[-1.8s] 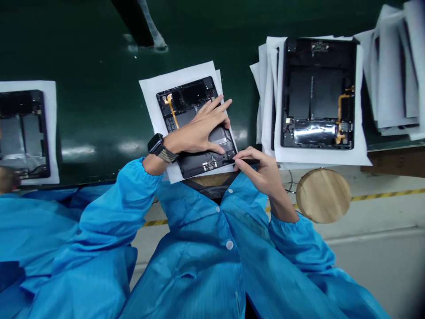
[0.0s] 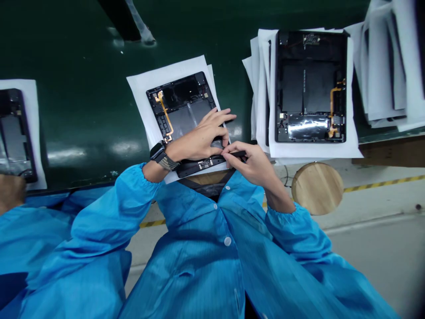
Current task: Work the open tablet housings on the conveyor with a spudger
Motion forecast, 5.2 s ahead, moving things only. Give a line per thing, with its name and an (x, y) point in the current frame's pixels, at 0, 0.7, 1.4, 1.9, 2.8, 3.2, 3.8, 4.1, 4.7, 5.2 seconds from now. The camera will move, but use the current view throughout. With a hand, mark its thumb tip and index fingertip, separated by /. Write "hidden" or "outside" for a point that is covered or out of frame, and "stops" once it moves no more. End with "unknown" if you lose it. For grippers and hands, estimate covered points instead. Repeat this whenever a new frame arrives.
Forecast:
black spudger: (238, 154) (235, 148) (232, 145) (233, 145) (237, 142) (238, 147) (226, 148) stops
left hand: (224, 150)/(224, 150) (221, 146)/(223, 146) (212, 158)/(216, 148) (212, 158)/(217, 147) (213, 157)/(217, 146) (211, 158)/(215, 148) (205, 160)/(212, 150) (205, 160)/(212, 150) (206, 160)/(212, 149) (207, 160)/(214, 146)
right hand: (223, 154)/(223, 158) (222, 151)/(221, 155) (219, 151)/(220, 155) (220, 150)/(220, 153) (223, 147)/(223, 151) (222, 149)/(224, 149) (211, 152)/(214, 156) stops

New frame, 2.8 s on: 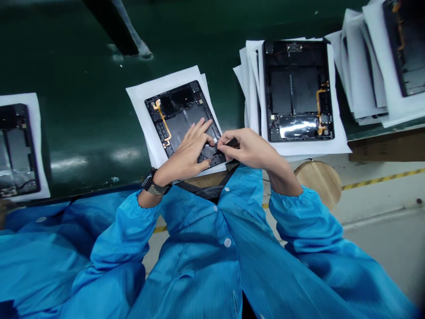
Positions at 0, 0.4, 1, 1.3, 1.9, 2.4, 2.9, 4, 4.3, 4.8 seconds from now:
black spudger: (231, 144) (233, 148) (221, 150) stops
left hand: (209, 159)/(213, 148) (208, 160)/(212, 151) (202, 162)/(209, 153) (203, 162)/(209, 152) (203, 162)/(208, 152) (204, 162)/(210, 149) (203, 162)/(209, 149) (203, 162)/(213, 139) (204, 162)/(213, 141) (204, 161)/(211, 146)
right hand: (219, 149)/(219, 153) (217, 151)/(220, 150) (207, 154)/(211, 158) (208, 153)/(211, 157) (208, 155)/(211, 159) (208, 155)/(210, 160) (208, 154)/(210, 159) (207, 154)/(211, 158) (209, 151)/(212, 156) (207, 154)/(211, 160)

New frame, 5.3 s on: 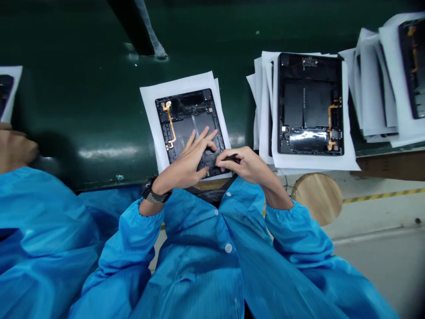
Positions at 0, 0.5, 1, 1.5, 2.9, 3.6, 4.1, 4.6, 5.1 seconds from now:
black spudger: (230, 158) (230, 159) (230, 159) (232, 159) (231, 155) (230, 155) (234, 151) stops
left hand: (208, 167)/(218, 155) (210, 167)/(216, 156) (210, 168)/(218, 155) (211, 169)/(219, 154) (212, 168)/(219, 154) (210, 168)/(219, 154) (209, 168)/(219, 154) (210, 165)/(223, 142) (213, 162)/(216, 160)
right hand: (216, 163)/(216, 168) (215, 164)/(216, 167) (216, 164)/(215, 167) (217, 164)/(217, 168) (216, 160)/(219, 165) (217, 158)/(218, 163) (221, 155)/(222, 158) (221, 154)/(223, 158) (224, 153)/(225, 157)

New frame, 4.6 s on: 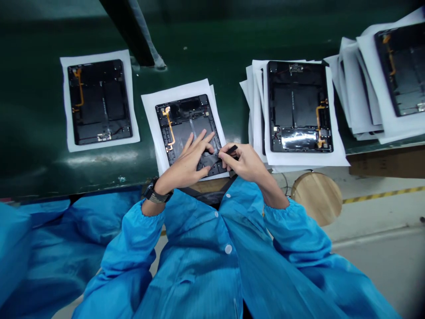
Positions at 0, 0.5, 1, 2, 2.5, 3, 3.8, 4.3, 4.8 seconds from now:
black spudger: (230, 151) (233, 150) (235, 156) (236, 163) (236, 166) (236, 164) (240, 163) (240, 161) (240, 159)
left hand: (208, 166)/(219, 143) (210, 163)/(214, 161) (213, 163)/(216, 164) (213, 164)/(218, 164) (213, 165)/(218, 165) (211, 167)/(218, 167) (211, 168)/(218, 165) stops
right hand: (218, 154)/(220, 158) (221, 153)/(222, 158) (223, 157)/(222, 161) (225, 161)/(222, 163) (227, 162)/(221, 165) (226, 161)/(221, 165) (229, 159)/(226, 163) stops

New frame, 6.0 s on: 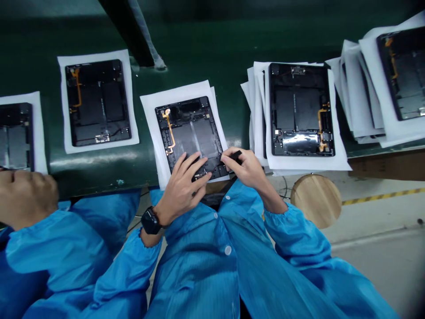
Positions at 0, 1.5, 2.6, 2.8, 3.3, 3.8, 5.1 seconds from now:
black spudger: (234, 156) (247, 168) (379, 180) (381, 162) hidden hidden hidden
open black tablet housing on white foam sheet: (300, 109) (300, 109) (300, 109) (300, 109) (304, 117) (312, 116) (251, 214)
left hand: (201, 184)/(214, 177) (166, 186)/(158, 182) unknown
right hand: (221, 157)/(222, 163) (237, 170)/(230, 170) (358, 174)/(326, 176) (373, 149)/(354, 156) (348, 152)/(337, 162) (355, 151)/(349, 157) unknown

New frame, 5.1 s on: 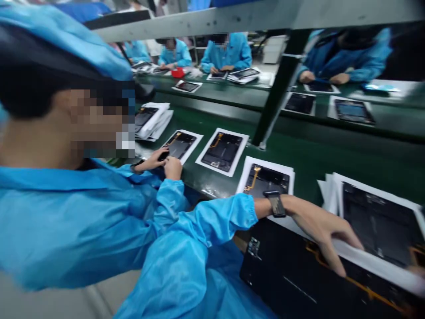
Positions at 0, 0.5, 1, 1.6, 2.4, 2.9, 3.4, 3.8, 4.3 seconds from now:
black spudger: hidden hidden hidden hidden hidden (298, 229) (316, 229) (310, 233) (298, 228)
open black tablet housing on white foam sheet: (319, 279) (297, 236) (283, 207) (268, 200) (271, 186) (266, 197) stops

